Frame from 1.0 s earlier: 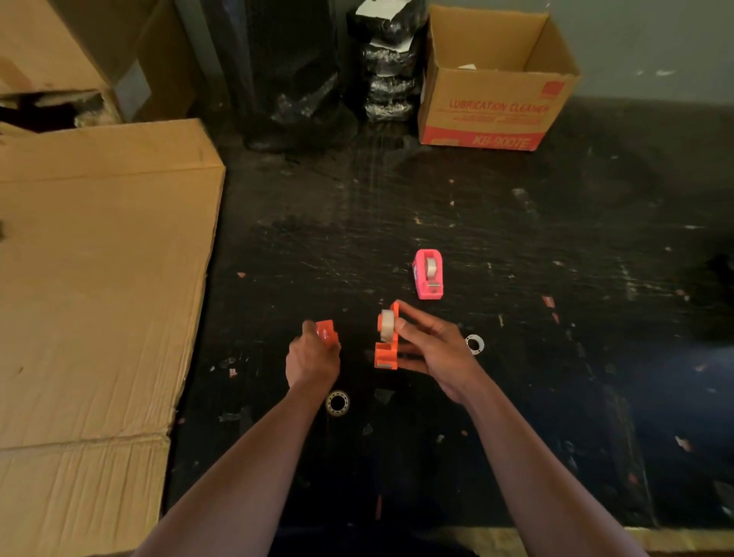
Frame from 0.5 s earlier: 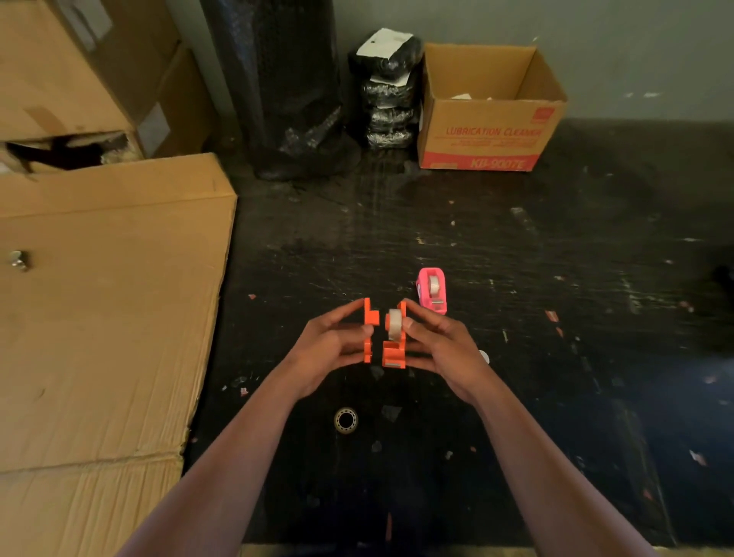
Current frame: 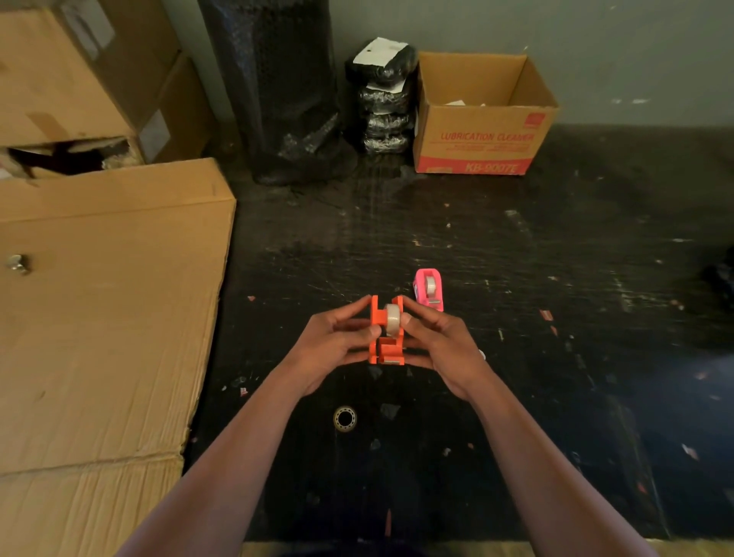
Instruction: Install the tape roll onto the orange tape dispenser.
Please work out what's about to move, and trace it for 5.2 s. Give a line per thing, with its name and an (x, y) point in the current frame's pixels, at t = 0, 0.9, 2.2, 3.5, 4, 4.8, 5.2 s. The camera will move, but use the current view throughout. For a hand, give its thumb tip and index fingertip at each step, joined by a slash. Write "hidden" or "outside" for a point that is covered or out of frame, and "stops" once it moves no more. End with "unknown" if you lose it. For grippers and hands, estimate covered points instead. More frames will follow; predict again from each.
orange tape dispenser body: (395, 339) (380, 338) (365, 361) (368, 358) (368, 358) (364, 359) (362, 359)
orange dispenser side plate: (375, 328) (368, 329) (357, 355) (358, 348) (359, 348) (354, 351) (352, 351)
clear tape roll: (392, 319) (378, 321) (364, 349) stops
left hand: (377, 334)/(372, 298) (364, 332)/(366, 313) (350, 356)/(349, 341) (360, 346)/(364, 344) (361, 350)/(366, 341) (359, 360)/(359, 358) (359, 362)/(357, 362)
right hand: (403, 321)/(399, 298) (390, 322)/(385, 308) (372, 364)/(373, 331) (376, 362)/(376, 330) (377, 362)/(377, 329) (374, 361)/(374, 330) (369, 366)/(369, 330)

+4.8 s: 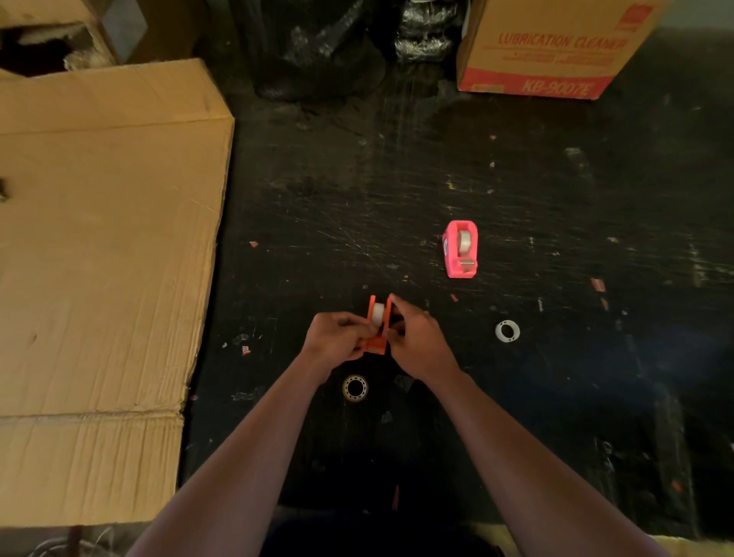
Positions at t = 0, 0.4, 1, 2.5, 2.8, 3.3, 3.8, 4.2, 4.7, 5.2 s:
orange tape dispenser body: (380, 328) (377, 329) (381, 326) (381, 324) (387, 318) (405, 266) (405, 255) stops
orange dispenser side plate: (369, 319) (367, 319) (371, 319) (369, 319) (375, 313) (395, 262) (395, 252) stops
clear tape roll: (378, 314) (376, 315) (381, 312) (377, 310) (383, 304) (403, 253) (405, 242) stops
small yellowish patterned ring: (354, 388) (354, 388) (354, 388) (354, 388) (354, 388) (354, 388) (354, 388) (354, 388) (357, 386) (355, 333)
small white ring: (507, 331) (507, 331) (507, 331) (507, 331) (507, 331) (507, 331) (507, 331) (507, 331) (501, 339) (417, 322)
left hand: (374, 328)/(375, 325) (374, 331)/(372, 329) (377, 341)/(365, 329) (359, 328)/(359, 298) (368, 322)/(373, 296) (385, 271)/(391, 246) (389, 262)/(387, 234) (386, 313)/(378, 288) (369, 394)/(354, 363) (365, 343)/(356, 318)
right hand: (391, 329)/(393, 292) (385, 334)/(387, 292) (378, 332)/(392, 290) (393, 325)/(390, 298) (398, 319)/(391, 301) (417, 266)/(408, 254) (420, 260)/(414, 242) (452, 306)/(447, 286) (496, 370)/(496, 324) (417, 333)/(418, 305)

